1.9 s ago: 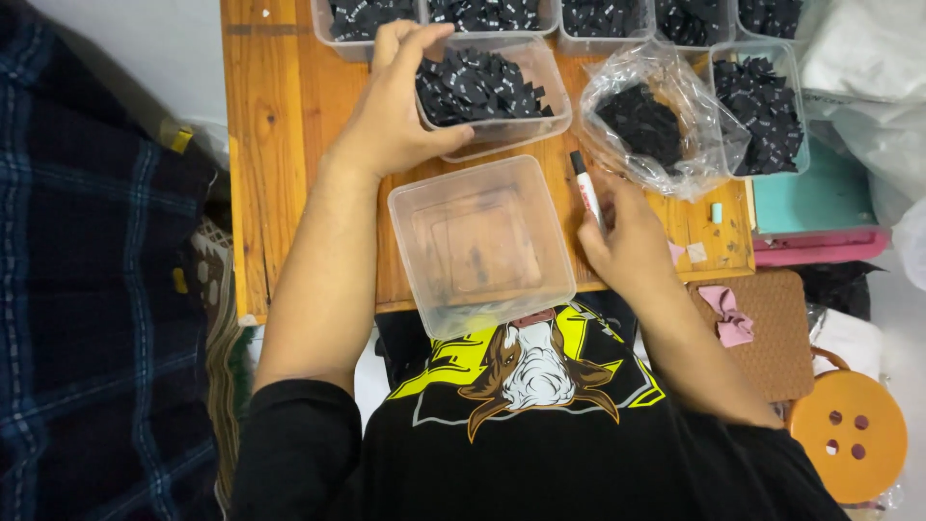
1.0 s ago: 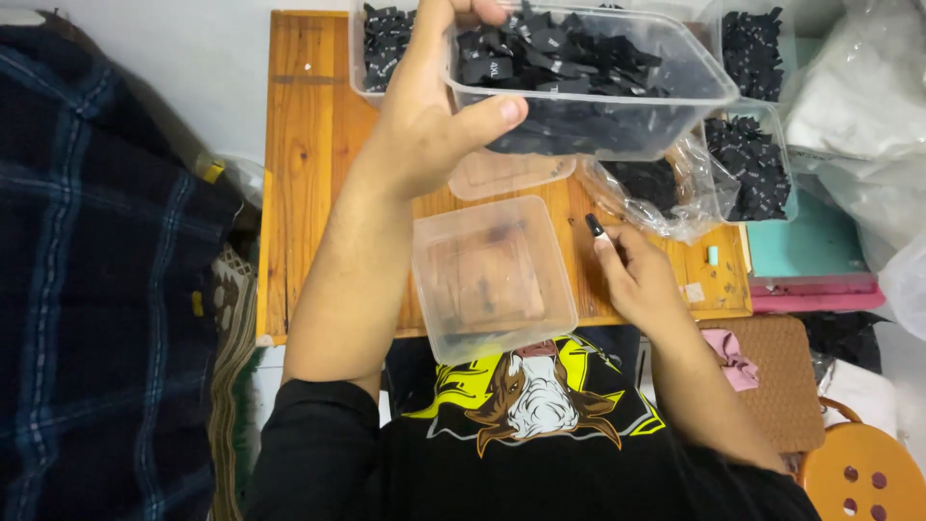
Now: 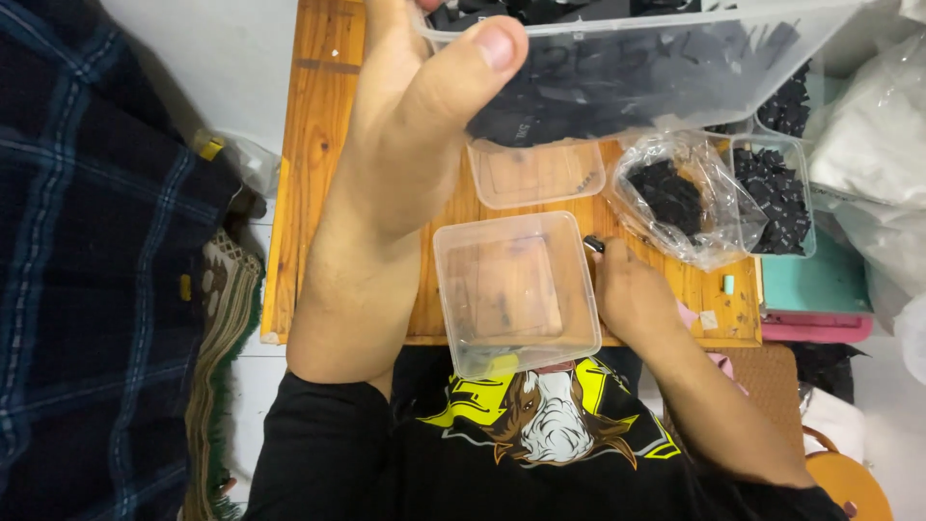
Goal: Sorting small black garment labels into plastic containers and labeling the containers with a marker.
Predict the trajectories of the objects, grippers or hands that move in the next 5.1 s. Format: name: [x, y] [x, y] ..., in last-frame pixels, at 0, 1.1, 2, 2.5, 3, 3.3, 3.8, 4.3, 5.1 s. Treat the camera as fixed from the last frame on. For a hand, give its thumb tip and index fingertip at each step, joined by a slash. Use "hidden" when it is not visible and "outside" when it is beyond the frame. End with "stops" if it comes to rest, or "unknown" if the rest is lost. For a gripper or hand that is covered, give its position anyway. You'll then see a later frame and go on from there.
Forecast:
clear plastic container of black labels: [629, 55] [638, 55] [694, 73] [676, 77] [677, 73] [672, 70] [671, 64] [676, 66] [668, 72]
white permanent marker: hidden [661, 271] [786, 293] [749, 286] [743, 276] [745, 289] [769, 294] [782, 299] [762, 307]
left hand: [500, 39]/outside [522, 46]/outside [599, 102]/[520, 29] [586, 102]/[514, 38] [602, 101]/[520, 38] [597, 104]/[514, 32] [582, 101]/[504, 25] [573, 101]/[496, 27] [575, 104]/[496, 25]
right hand: [597, 258]/[608, 264] [662, 250]/[674, 221] [701, 227]/[739, 202] [677, 200]/[696, 178] [672, 186]/[693, 168] [661, 199]/[679, 182] [677, 188]/[686, 178] [702, 212]/[719, 190] [678, 215]/[703, 200]

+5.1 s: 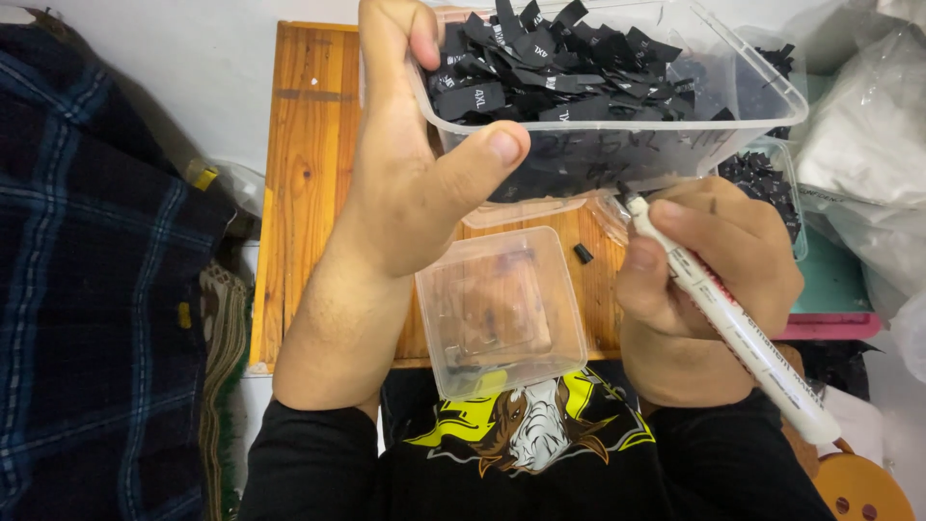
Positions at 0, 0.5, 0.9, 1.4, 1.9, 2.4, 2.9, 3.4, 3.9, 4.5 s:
clear plastic container of black labels: [600, 98] [599, 101] [603, 104] [599, 103] [609, 103] [603, 102] [627, 120] [642, 178] [661, 189] [666, 208]
white permanent marker: [728, 317] [754, 332] [734, 311] [772, 328] [765, 321] [760, 318] [876, 374] [701, 215] [742, 196] [770, 213]
left hand: [511, 135]/[436, 61] [509, 133]/[431, 62] [512, 141]/[434, 65] [502, 136]/[424, 62] [499, 144]/[426, 62] [492, 134]/[417, 61] [521, 242]/[443, 74] [567, 262]/[548, 128] [567, 271]/[555, 143] [568, 278]/[566, 157]
right hand: [642, 227]/[664, 212] [663, 239]/[682, 223] [661, 226]/[681, 203] [692, 233]/[700, 224] [691, 230]/[705, 205] [694, 232]/[702, 214] [887, 311]/[869, 256] [634, 259]/[625, 162] [690, 187]/[696, 144] [695, 183]/[733, 138]

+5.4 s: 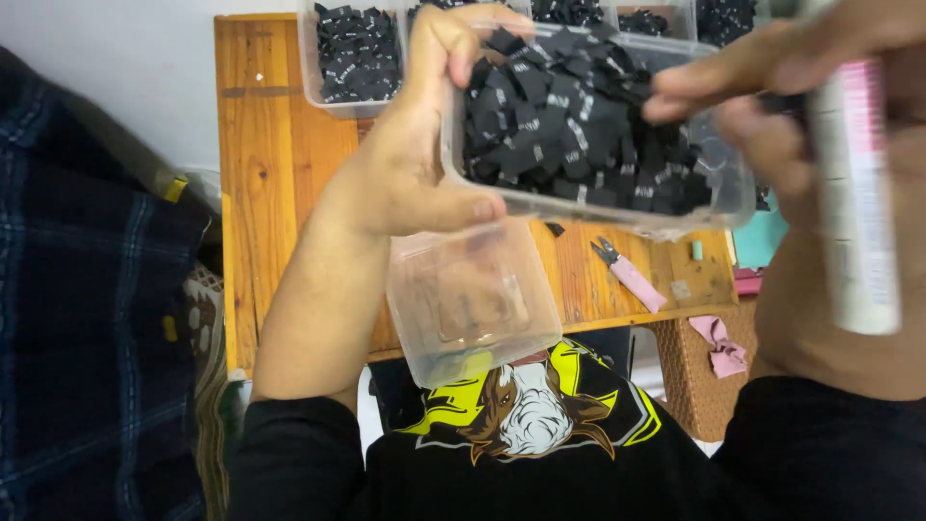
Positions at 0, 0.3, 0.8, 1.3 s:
clear plastic container of black labels: [596, 127] [557, 70] [576, 95] [577, 121]
white permanent marker: [854, 174] [840, 270] [721, 308] [712, 301]
left hand: [501, 199]/[468, 76] [454, 120]/[401, 35] [436, 133]/[383, 46] [438, 180]/[368, 71]
right hand: [716, 101]/[701, 75] [886, 341]/[797, 221] [665, 232]/[692, 219] [685, 221]/[715, 203]

